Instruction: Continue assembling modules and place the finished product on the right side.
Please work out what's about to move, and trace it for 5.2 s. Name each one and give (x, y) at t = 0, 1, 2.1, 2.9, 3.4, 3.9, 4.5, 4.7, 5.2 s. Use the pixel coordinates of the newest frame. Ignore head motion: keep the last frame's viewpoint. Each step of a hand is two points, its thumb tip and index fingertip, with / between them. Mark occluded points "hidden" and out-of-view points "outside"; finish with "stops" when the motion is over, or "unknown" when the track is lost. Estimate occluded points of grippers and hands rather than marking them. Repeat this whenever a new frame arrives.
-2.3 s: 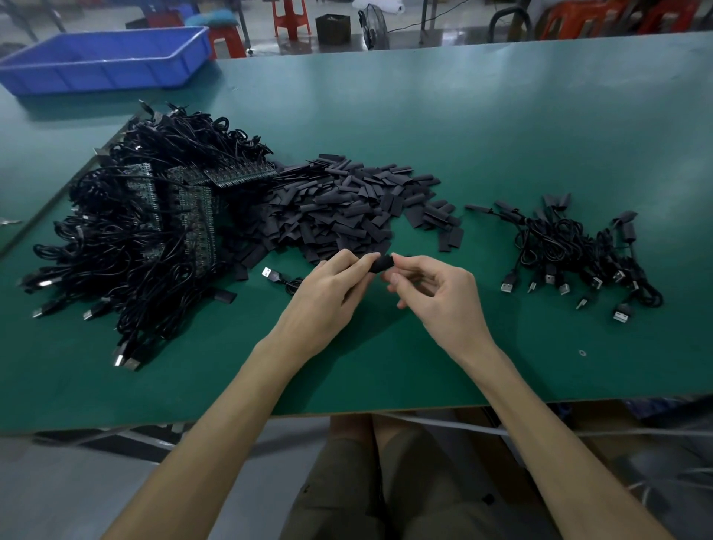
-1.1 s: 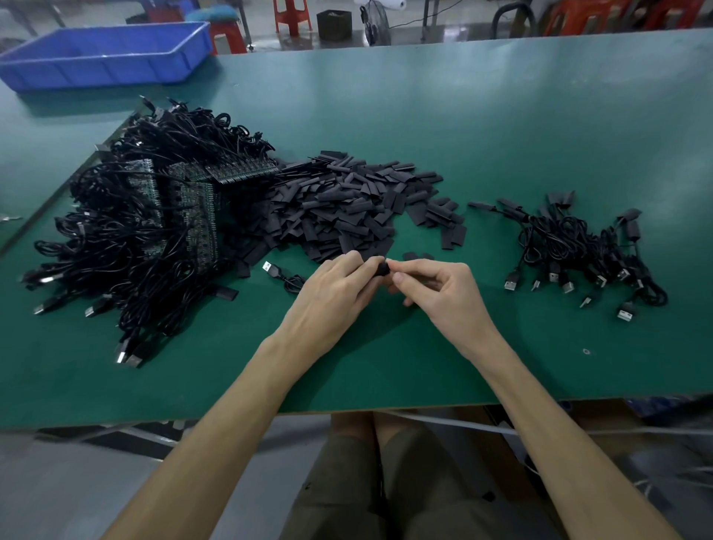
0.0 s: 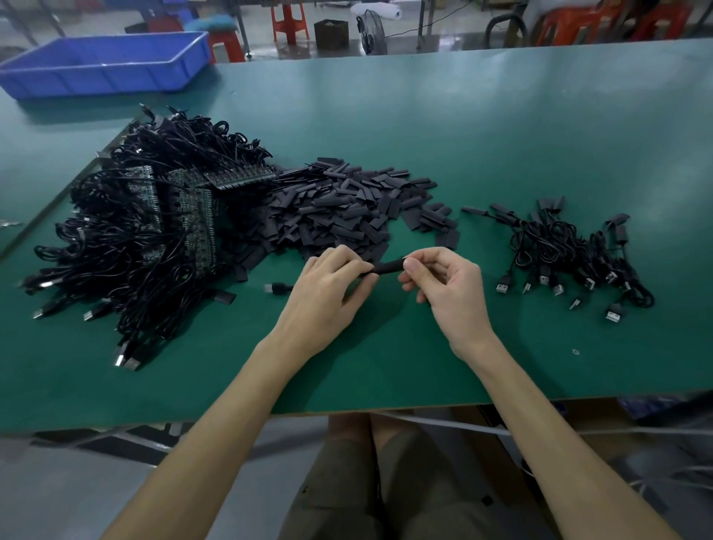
black coiled USB cable: (286, 289) (472, 215) (495, 256) (532, 256) stops
green circuit board strip with attached cables: (198, 230) (198, 230) (198, 230) (198, 230) (199, 228) (200, 226) (245, 205) (332, 196) (390, 239)
left hand: (371, 275)/(366, 270) (473, 192)/(468, 209) (473, 245)/(481, 250) (444, 229)/(470, 219) (223, 203)/(220, 181) (189, 203)/(172, 184) (243, 180)/(230, 172) (332, 185)/(315, 185) (419, 276)/(403, 257)
right hand: (407, 262)/(406, 264) (396, 264)/(390, 263) (408, 285)/(418, 301) (401, 283)/(399, 295) (396, 276)/(385, 271) (398, 277)/(386, 273) (399, 275)/(387, 272) (408, 251)/(390, 268) (435, 236)/(412, 276)

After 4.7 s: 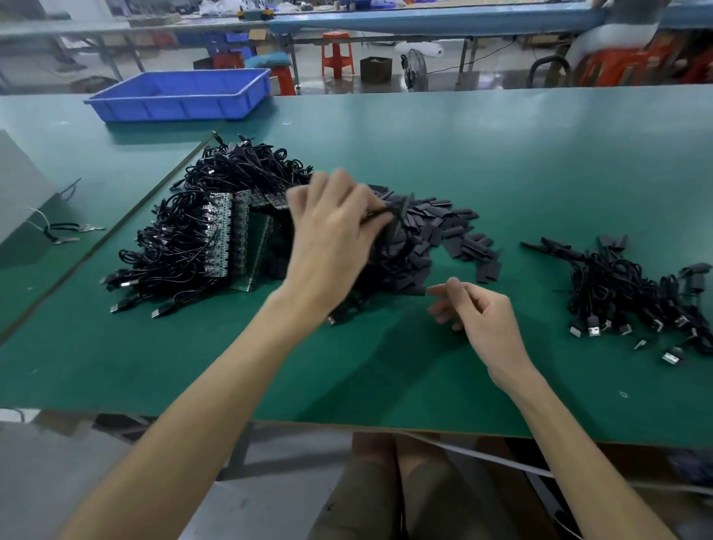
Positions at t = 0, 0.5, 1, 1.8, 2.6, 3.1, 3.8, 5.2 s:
green circuit board strip with attached cables: (390, 223) (437, 266) (437, 274) (421, 281) (424, 285) (356, 285) (285, 283) (286, 284)
black coiled USB cable: hidden hidden hidden (383, 355) (386, 362) (384, 376) (385, 379) (388, 388)
left hand: (387, 212)/(370, 211) (463, 303)/(446, 284) (450, 286)/(449, 253) (448, 286)/(441, 279) (446, 283)/(441, 275) (390, 278)/(376, 277) (359, 277)/(367, 266) (432, 289)/(438, 284)
right hand: (452, 278)/(431, 293) (480, 266)/(455, 303) (472, 269)/(447, 299) (448, 293)/(450, 297) (451, 296)/(457, 303) (446, 295)/(445, 294) (437, 300)/(442, 295) (436, 294)/(446, 295)

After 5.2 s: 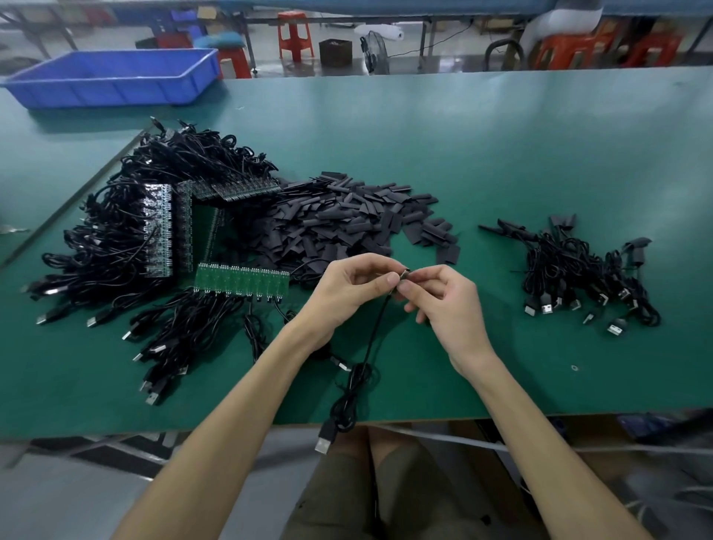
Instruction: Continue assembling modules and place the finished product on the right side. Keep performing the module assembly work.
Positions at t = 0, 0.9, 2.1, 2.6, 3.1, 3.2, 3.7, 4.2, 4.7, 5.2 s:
flat black sleeve: (446, 256) (435, 264) (434, 263) (422, 277) (445, 261) (434, 265) (420, 279) (421, 281) (424, 284) (422, 290)
left hand: (395, 278)/(400, 272) (392, 278)/(392, 282) (389, 278)/(393, 276) (390, 281)/(391, 279) (396, 287)/(399, 285) (396, 288)/(400, 283) (391, 291)/(399, 277) (394, 291)/(392, 282) (395, 292)/(393, 284) (388, 295)/(396, 289)
right hand: (400, 282)/(409, 282) (438, 272)/(442, 258) (443, 268)/(432, 260) (416, 283)/(418, 272) (444, 261)/(435, 258) (434, 266)/(420, 259) (412, 283)/(409, 271) (414, 282)/(410, 274) (420, 284)/(412, 281) (414, 295)/(406, 288)

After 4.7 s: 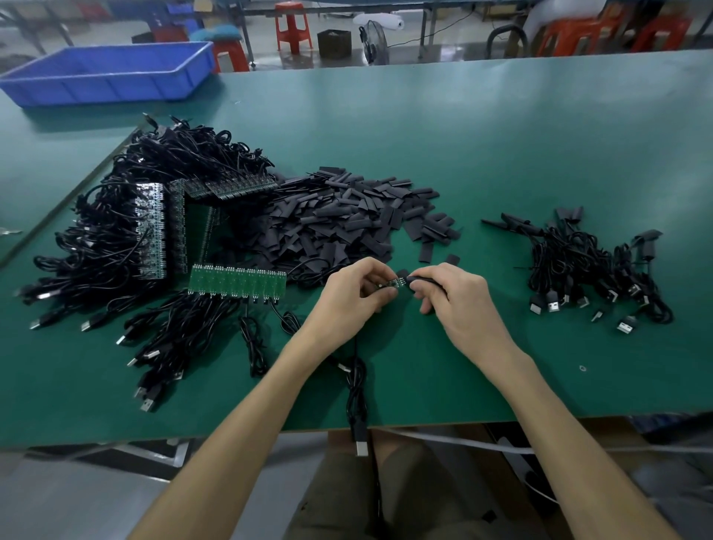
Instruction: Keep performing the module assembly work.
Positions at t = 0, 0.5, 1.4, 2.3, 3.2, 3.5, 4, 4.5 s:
black coiled USB cable: (356, 376) (357, 370) (357, 368) stops
flat black sleeve: (424, 282) (422, 288) (423, 283) (429, 280) (419, 294) (415, 293) (414, 293) (417, 299)
right hand: (420, 282)/(412, 279) (414, 293)/(405, 287) (416, 286)/(409, 283) (419, 285)/(412, 280) (405, 294)/(403, 282) (406, 293)/(406, 284) (405, 294)/(404, 283) (400, 300)/(395, 294)

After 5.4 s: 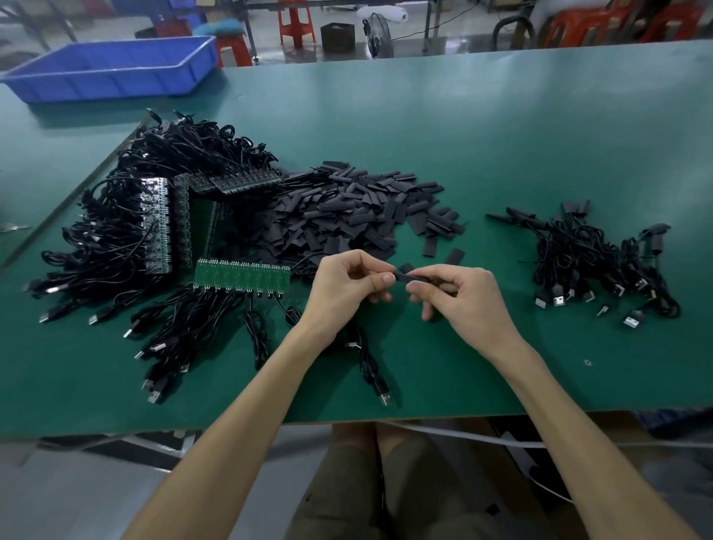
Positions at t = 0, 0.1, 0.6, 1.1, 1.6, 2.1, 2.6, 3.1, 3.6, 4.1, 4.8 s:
left hand: (392, 278)/(389, 275) (392, 278)/(389, 275) (409, 293)/(401, 285) (405, 293)/(400, 285) (402, 292)/(399, 284) (402, 288)/(399, 282) (401, 276)/(403, 275) (397, 277)/(402, 276) (395, 280)/(399, 282) (401, 286)/(391, 281) (401, 285)/(390, 281)
right hand: (410, 285)/(408, 276) (408, 286)/(407, 276) (416, 274)/(417, 269) (414, 279)/(411, 283) (414, 287)/(408, 283) (412, 287)/(411, 293) (414, 287)/(411, 274) (415, 291)/(417, 272) (414, 295)/(414, 277) (413, 298)/(410, 280) (410, 298)/(407, 281)

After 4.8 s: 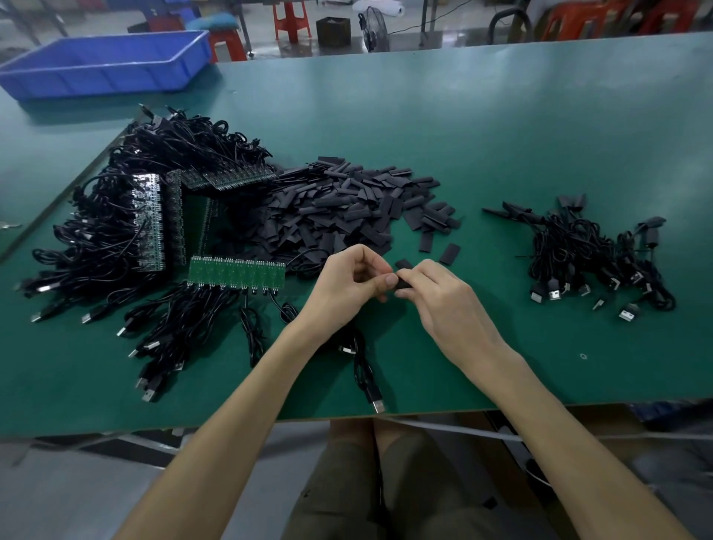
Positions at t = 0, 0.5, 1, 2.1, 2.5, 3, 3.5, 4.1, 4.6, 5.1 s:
green circuit board strip with attached cables: (236, 274) (236, 274) (236, 274) (236, 274) (236, 274) (236, 274) (236, 274) (236, 274) (237, 276) (359, 274)
black coiled USB cable: (360, 355) (360, 351) (360, 353) (389, 327) (409, 308) (499, 214) (530, 256) stops
flat black sleeve: (403, 281) (409, 264) (413, 265) (391, 213) (443, 240) hidden hidden hidden hidden hidden
left hand: (395, 279)/(384, 275) (393, 269)/(386, 268) (398, 274)/(395, 271) (401, 228)/(410, 240) (427, 289)/(423, 292) (491, 198)/(487, 199) (504, 253)/(508, 257) (496, 229)/(515, 223) (277, 280)/(259, 263) (374, 273)/(370, 264)
right hand: (404, 292)/(401, 275) (427, 265)/(422, 251) (422, 266)/(423, 256) (392, 284)/(400, 298) (437, 245)/(429, 272) (399, 276)/(403, 290) (418, 296)/(422, 308) (405, 288)/(415, 301) (397, 276)/(395, 286) (393, 283)/(394, 278)

